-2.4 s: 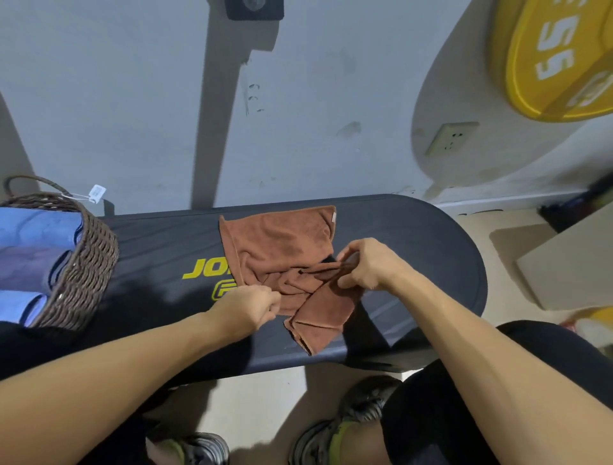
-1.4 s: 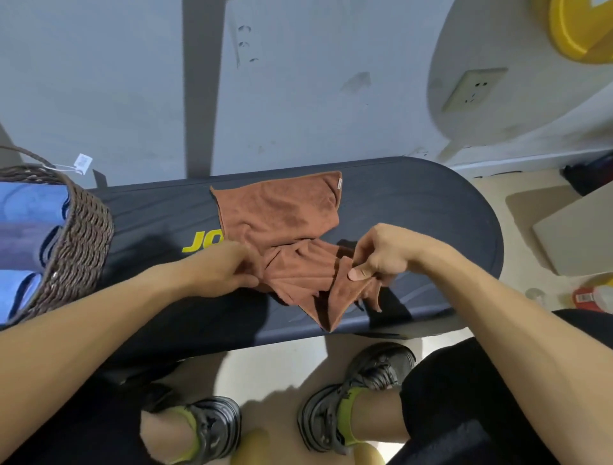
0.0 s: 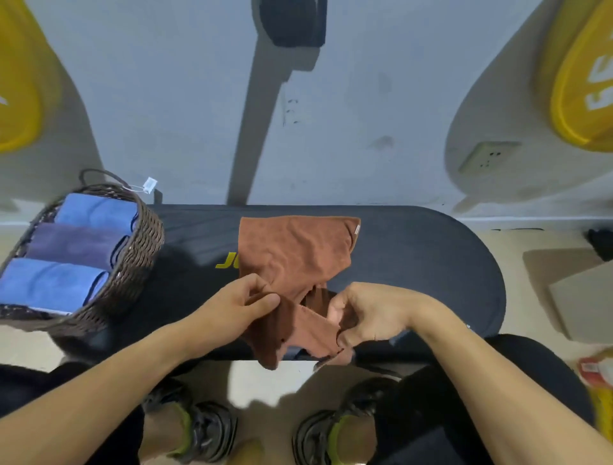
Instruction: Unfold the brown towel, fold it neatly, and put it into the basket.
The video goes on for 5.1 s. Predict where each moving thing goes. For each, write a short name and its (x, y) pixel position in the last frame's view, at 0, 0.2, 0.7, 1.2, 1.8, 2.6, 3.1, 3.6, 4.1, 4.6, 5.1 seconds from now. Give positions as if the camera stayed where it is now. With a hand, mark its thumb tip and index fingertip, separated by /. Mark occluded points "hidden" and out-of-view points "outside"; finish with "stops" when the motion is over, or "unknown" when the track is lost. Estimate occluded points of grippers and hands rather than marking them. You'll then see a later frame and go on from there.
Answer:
brown towel: (295, 283) (289, 285) (255, 299) (267, 317) (285, 333) (295, 286) (292, 286) (294, 288) (284, 300) (287, 301) (289, 296)
left hand: (280, 296)/(270, 303) (267, 312)/(259, 316) (235, 295)/(188, 301) (239, 288)/(248, 307) (211, 299)/(228, 315) (242, 221)/(245, 227) (247, 325)/(232, 323) (239, 343)/(231, 345) (217, 358)/(211, 355) (243, 277)/(229, 268) (241, 244)/(236, 243)
right hand: (343, 341)/(332, 335) (337, 336)/(327, 332) (345, 328)/(348, 326) (354, 384)/(352, 391) (361, 356)/(378, 372) (358, 235)/(349, 241) (338, 314)/(356, 311) (363, 335)/(362, 341) (366, 338)/(359, 339) (340, 302)/(353, 302) (351, 239)/(353, 247)

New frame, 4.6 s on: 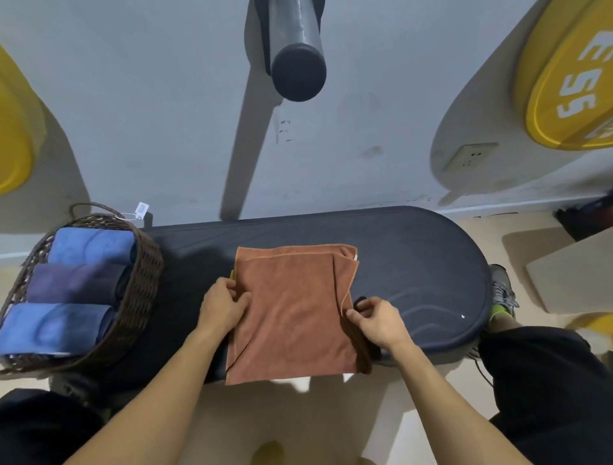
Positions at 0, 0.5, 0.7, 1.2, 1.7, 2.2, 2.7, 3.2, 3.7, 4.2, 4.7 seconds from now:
brown towel: (295, 314) (297, 308) (298, 308) (297, 305) (298, 303) (297, 299) (293, 289) (293, 290) (294, 288) (294, 285) (295, 291)
left hand: (250, 295)/(234, 287) (243, 262)/(239, 262) (245, 255)/(239, 252) (250, 258)/(244, 250) (247, 253)/(242, 251) (243, 245)/(234, 246) (235, 235)/(227, 241) (287, 238)/(283, 231) (284, 231)/(278, 226) (285, 240)/(280, 230) (258, 257)/(248, 257)
right hand: (346, 310)/(357, 308) (350, 248)/(352, 255) (347, 249)/(354, 248) (339, 252)/(343, 244) (346, 250)/(355, 250) (351, 237)/(364, 244) (348, 226)/(352, 230) (324, 231)/(327, 226) (325, 230)/(333, 222) (326, 238)/(331, 225) (351, 250)/(351, 246)

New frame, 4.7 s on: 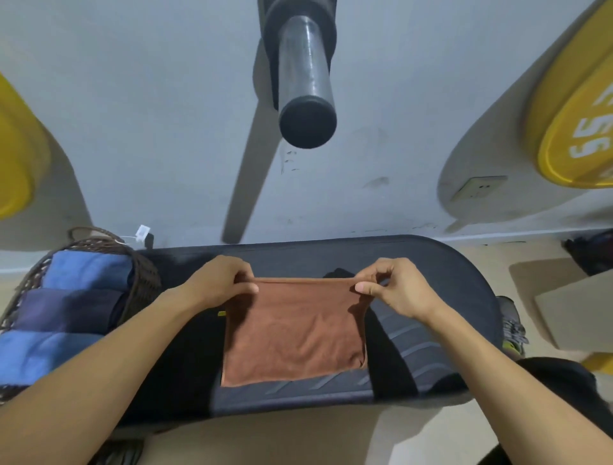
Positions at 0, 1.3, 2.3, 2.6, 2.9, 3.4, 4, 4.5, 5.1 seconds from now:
brown towel: (295, 329) (277, 351) (300, 347) (301, 333) (299, 330) (301, 337) (302, 342) (304, 340) (309, 347)
left hand: (258, 289)/(247, 289) (177, 310)/(176, 314) (236, 284)/(234, 289) (234, 270)/(225, 275) (290, 336)/(283, 306) (297, 380)/(291, 359) (237, 407)/(232, 419) (233, 405)/(233, 415) (236, 420)/(231, 423)
right hand: (356, 287)/(355, 284) (392, 324)/(380, 323) (358, 270)/(358, 275) (359, 263)/(367, 264) (319, 343)/(322, 316) (361, 390)/(374, 391) (391, 383)/(383, 380) (387, 381)/(386, 390) (382, 397)/(393, 405)

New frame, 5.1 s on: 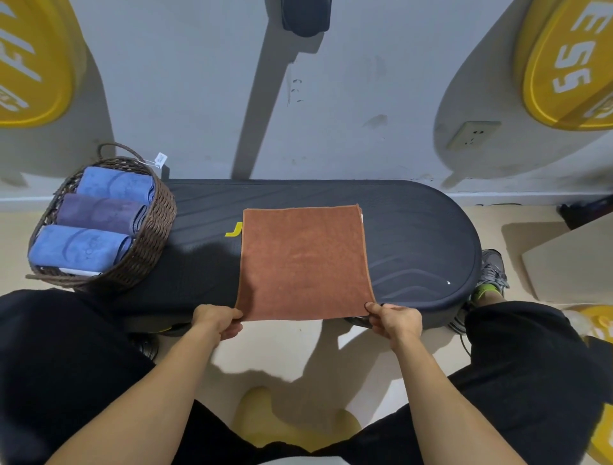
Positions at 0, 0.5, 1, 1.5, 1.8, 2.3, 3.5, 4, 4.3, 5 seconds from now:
brown towel: (305, 264) (304, 253) (303, 234) (305, 242) (305, 278) (309, 291) (307, 289) (305, 289) (303, 289) (285, 284)
left hand: (239, 317)/(234, 320) (241, 273)/(247, 274) (239, 226)/(240, 230) (253, 257)/(245, 263) (242, 288)/(233, 298) (252, 281)/(253, 279) (248, 280)/(235, 283) (315, 300)/(316, 291) (319, 305)/(320, 289) (297, 262)/(302, 267)
right hand: (365, 307)/(374, 313) (372, 274)/(366, 271) (359, 214)/(360, 221) (356, 249)/(363, 250) (366, 290)/(369, 290) (367, 286)/(375, 291) (370, 286)/(384, 291) (362, 295)/(381, 300) (359, 295)/(369, 296) (300, 272)/(308, 273)

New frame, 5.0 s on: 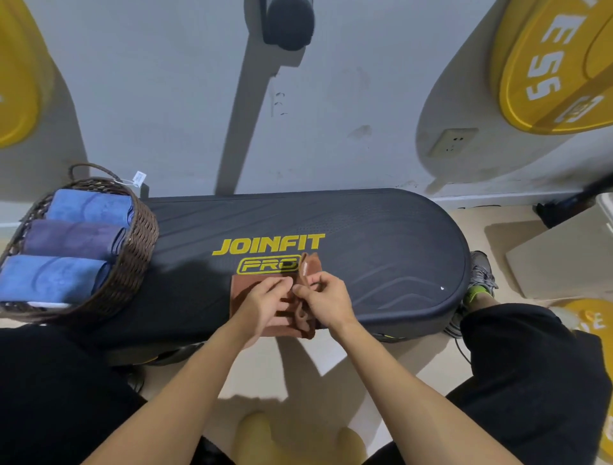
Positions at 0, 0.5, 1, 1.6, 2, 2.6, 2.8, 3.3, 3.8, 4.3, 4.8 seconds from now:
brown towel: (280, 302) (263, 305) (262, 305) (260, 305) (295, 312) (303, 301) (302, 299) (305, 308) (299, 307) (306, 305) (315, 297)
left hand: (290, 279)/(296, 283) (241, 302)/(236, 303) (255, 322)/(239, 323) (260, 303)/(255, 287) (272, 288)/(262, 273) (290, 350)/(292, 316) (282, 331)/(288, 315) (292, 320)/(282, 301) (279, 302)/(261, 322) (294, 300)/(286, 305) (311, 282)/(308, 265)
right hand: (294, 289)/(302, 289) (268, 306)/(274, 291) (267, 305)/(273, 284) (265, 303)/(235, 266) (311, 292)/(316, 287) (324, 348)/(313, 311) (329, 325)/(318, 312) (324, 316)/(328, 301) (321, 297)/(331, 298) (328, 303)/(340, 307) (317, 312)/(339, 276)

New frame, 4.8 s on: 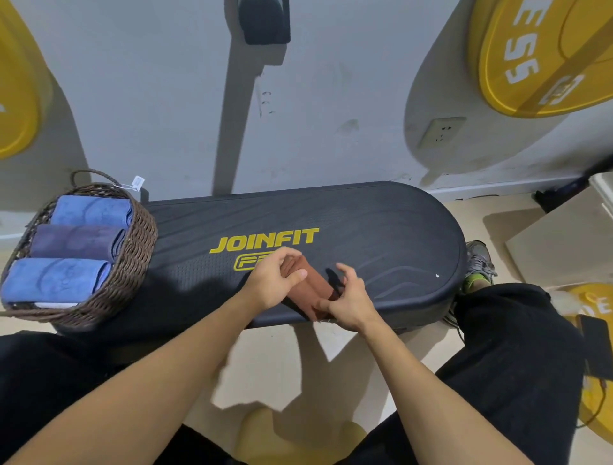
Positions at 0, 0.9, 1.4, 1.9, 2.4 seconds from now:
brown towel: (308, 287) (105, 204) (76, 195) (79, 197) (84, 199)
left hand: (304, 271)/(300, 256) (71, 188)/(63, 194) (57, 208)/(34, 182) (77, 217)/(67, 194) (77, 212)/(66, 185)
right hand: (311, 302)/(333, 266) (129, 202)/(140, 207) (97, 193)/(117, 185) (94, 208)/(105, 198) (101, 214)/(106, 191)

